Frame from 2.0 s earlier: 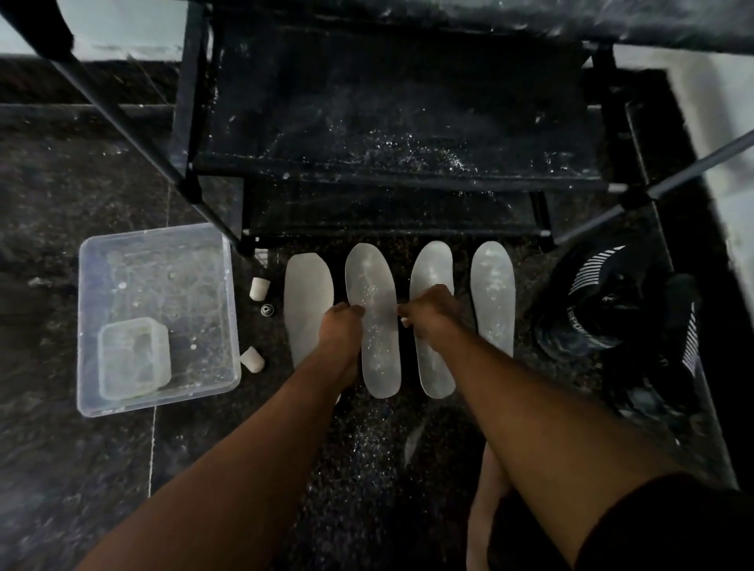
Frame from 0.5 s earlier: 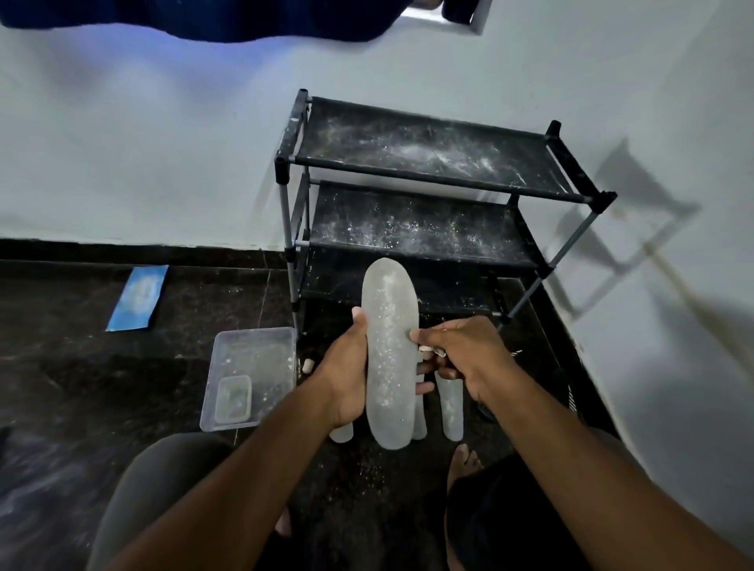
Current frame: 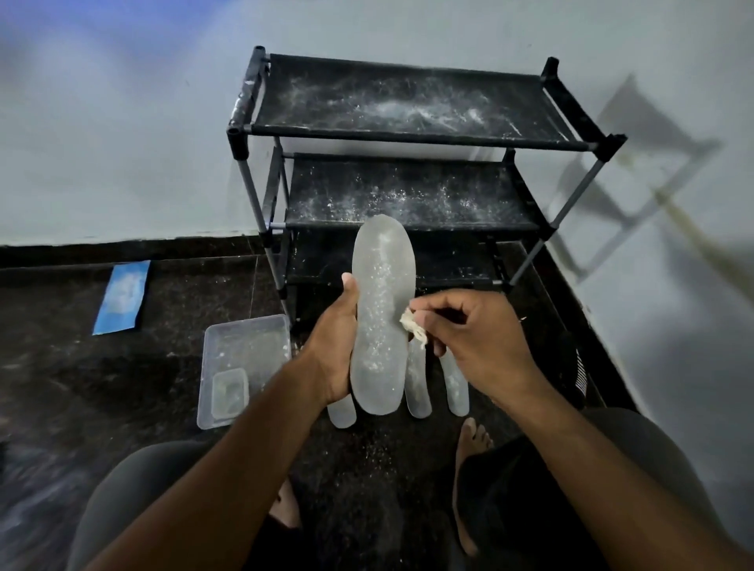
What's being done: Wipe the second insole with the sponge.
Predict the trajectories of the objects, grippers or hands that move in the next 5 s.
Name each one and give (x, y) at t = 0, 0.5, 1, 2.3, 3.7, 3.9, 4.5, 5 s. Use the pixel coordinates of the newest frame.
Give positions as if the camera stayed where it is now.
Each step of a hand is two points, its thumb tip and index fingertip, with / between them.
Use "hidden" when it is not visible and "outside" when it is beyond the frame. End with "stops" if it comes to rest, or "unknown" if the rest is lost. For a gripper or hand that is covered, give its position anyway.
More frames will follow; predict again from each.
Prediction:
grey shoe insole: (382, 314) (381, 308) (387, 308) (375, 308) (382, 309) (375, 307) (392, 326) (389, 325)
small white sponge piece: (413, 326) (388, 319) (384, 334) (376, 367) (383, 348) (376, 392) (405, 316) (398, 327)
left hand: (354, 275)/(405, 298) (351, 278)/(402, 293) (352, 279)/(403, 297) (345, 275)/(407, 298) (353, 279)/(411, 301) (343, 276)/(405, 296) (370, 290)/(408, 311) (371, 289)/(410, 309)
right hand: (419, 310)/(412, 301) (399, 335)/(392, 315) (385, 342)/(387, 348) (371, 379)/(371, 377) (380, 355)/(380, 353) (372, 398)/(372, 392) (402, 326)/(400, 320) (398, 333)/(395, 325)

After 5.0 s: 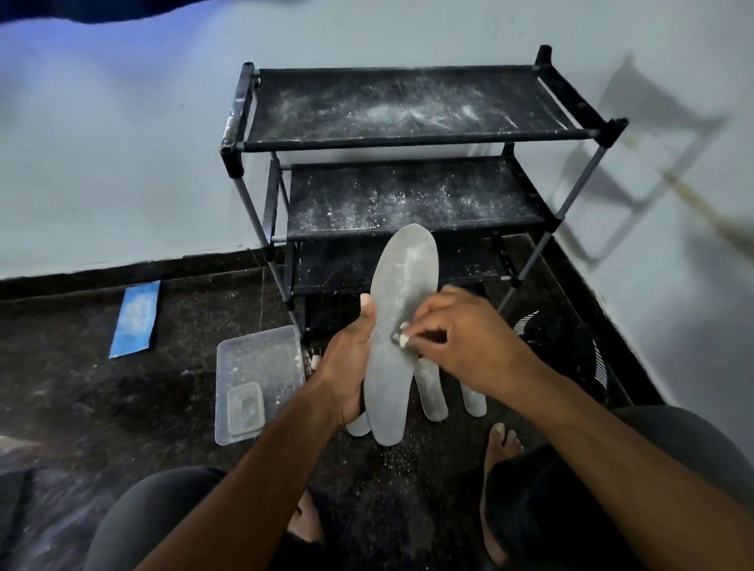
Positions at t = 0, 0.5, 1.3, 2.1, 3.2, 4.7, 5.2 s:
grey shoe insole: (395, 333) (400, 345) (394, 343) (397, 340) (401, 345) (404, 356) (408, 360)
small white sponge piece: (403, 336) (409, 316) (379, 346) (407, 308) (424, 295) (418, 288) (457, 276)
left hand: (373, 299)/(414, 316) (381, 302)/(422, 322) (377, 300)/(422, 320) (375, 300)/(418, 320) (378, 302)/(421, 327) (396, 304)/(436, 329) (396, 307)/(435, 325)
right hand: (404, 341)/(400, 333) (407, 325)/(402, 316) (384, 348)/(377, 342) (408, 315)/(406, 305) (426, 300)/(424, 289) (422, 292)/(422, 284) (456, 281)/(456, 273)

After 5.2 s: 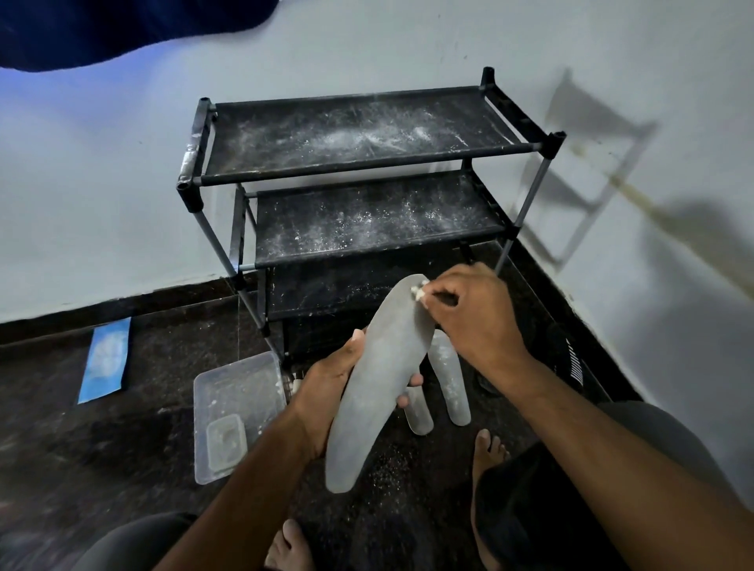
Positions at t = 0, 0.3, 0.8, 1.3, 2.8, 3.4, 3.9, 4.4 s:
grey shoe insole: (378, 379) (378, 377) (370, 378) (372, 372) (371, 375) (366, 364) (365, 365) (361, 360)
small white sponge piece: (419, 292) (425, 285) (378, 333) (367, 335) (378, 336) (409, 298) (377, 351) (359, 364)
left hand: (361, 327)/(403, 341) (360, 328)/(403, 341) (358, 330)/(396, 348) (359, 327)/(397, 345) (357, 324)/(396, 342) (341, 322)/(386, 338) (344, 322)/(381, 343) (336, 318)/(380, 341)
right hand: (419, 296)/(418, 289) (427, 288)/(428, 280) (381, 342)/(376, 335) (373, 338)/(367, 332) (382, 339)/(375, 332) (414, 304)/(408, 295) (377, 353)/(372, 354) (359, 366)/(355, 367)

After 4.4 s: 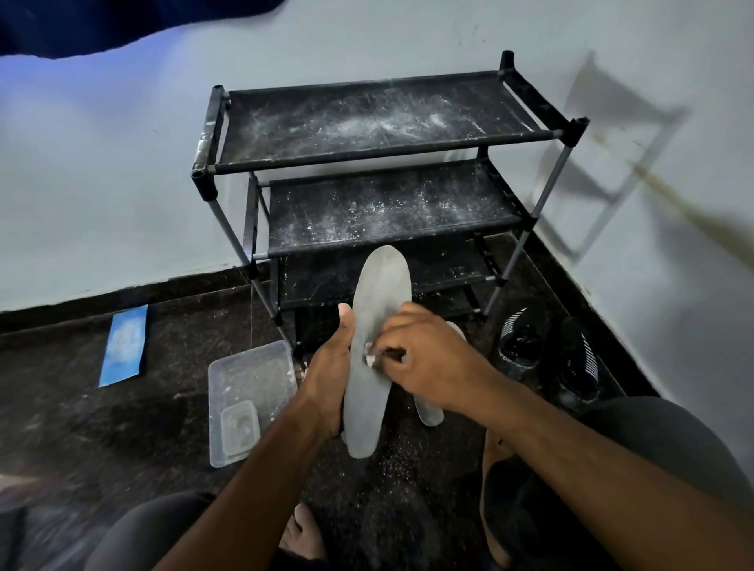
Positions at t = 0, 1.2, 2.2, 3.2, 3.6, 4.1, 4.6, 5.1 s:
grey shoe insole: (372, 351) (372, 336) (359, 326) (380, 347) (387, 350) (389, 361) (384, 362) (393, 370)
small white sponge piece: (371, 354) (364, 383) (364, 366) (370, 325) (399, 293) (386, 304) (386, 319) (433, 278)
left hand: (348, 308)/(392, 332) (343, 305)/(394, 317) (322, 300)/(376, 308) (354, 309)/(401, 320) (362, 310)/(408, 325) (369, 312)/(416, 329) (370, 311)/(412, 333) (376, 315)/(419, 330)
right hand: (371, 356)/(366, 357) (359, 383)/(363, 383) (358, 372)/(360, 372) (374, 331)/(371, 328) (401, 297)/(399, 285) (390, 308)/(388, 301) (389, 324)/(384, 320) (432, 282)/(430, 277)

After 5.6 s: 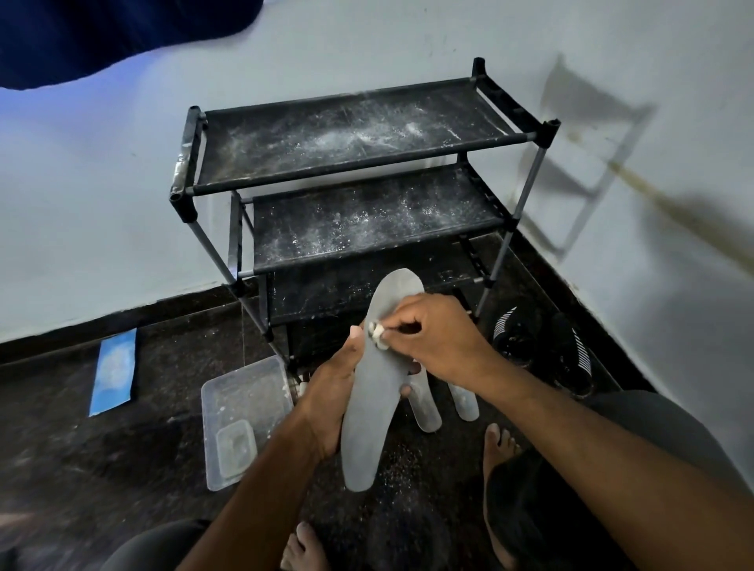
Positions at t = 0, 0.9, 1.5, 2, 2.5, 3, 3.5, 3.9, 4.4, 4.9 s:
grey shoe insole: (378, 378) (369, 374) (365, 370) (359, 364) (365, 361) (363, 354) (347, 348) (348, 348) (347, 337) (335, 331)
small white sponge piece: (378, 334) (392, 306) (370, 360) (365, 360) (368, 325) (348, 363) (339, 428) (348, 347) (342, 352) (360, 403)
left hand: (362, 329)/(411, 346) (345, 325)/(392, 345) (345, 324)/(384, 339) (336, 325)/(376, 334) (338, 323)/(382, 333) (335, 319)/(383, 328) (309, 313)/(368, 312) (323, 316)/(366, 318) (315, 306)/(372, 313) (300, 306)/(364, 310)
right hand: (379, 333)/(377, 331) (394, 307)/(393, 303) (368, 361)/(378, 368) (362, 365)/(369, 368) (372, 329)/(368, 320) (351, 367)/(348, 369) (335, 425)/(332, 422) (352, 349)/(348, 342) (341, 359)/(338, 349) (357, 406)/(354, 402)

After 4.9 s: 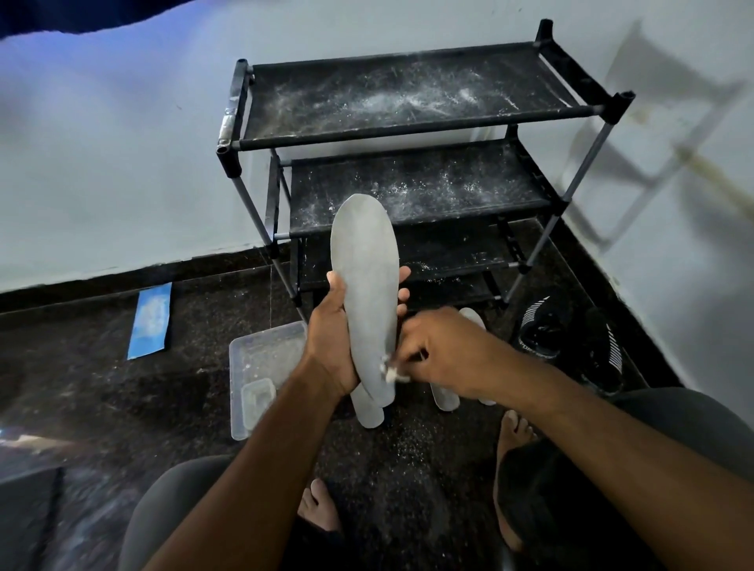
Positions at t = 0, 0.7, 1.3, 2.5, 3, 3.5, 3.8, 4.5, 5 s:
grey shoe insole: (370, 299) (388, 312) (393, 324) (404, 348) (405, 349) (403, 346) (405, 343) (398, 335) (388, 330)
small white sponge piece: (391, 371) (410, 290) (395, 329) (405, 297) (417, 287) (398, 305) (428, 264) (414, 302) (426, 295)
left hand: (337, 270)/(400, 280) (358, 281)/(404, 295) (371, 286)/(415, 302) (393, 296)/(437, 314) (399, 294)/(447, 318) (398, 293)/(436, 314) (390, 291)/(445, 314) (380, 290)/(420, 309) (362, 289)/(406, 306)
right hand: (389, 374)/(385, 369) (419, 293)/(410, 286) (398, 331)/(392, 325) (412, 297)/(405, 289) (418, 291)/(416, 281) (399, 307)/(396, 303) (433, 266)/(436, 254) (416, 301)/(413, 293) (426, 302)/(431, 300)

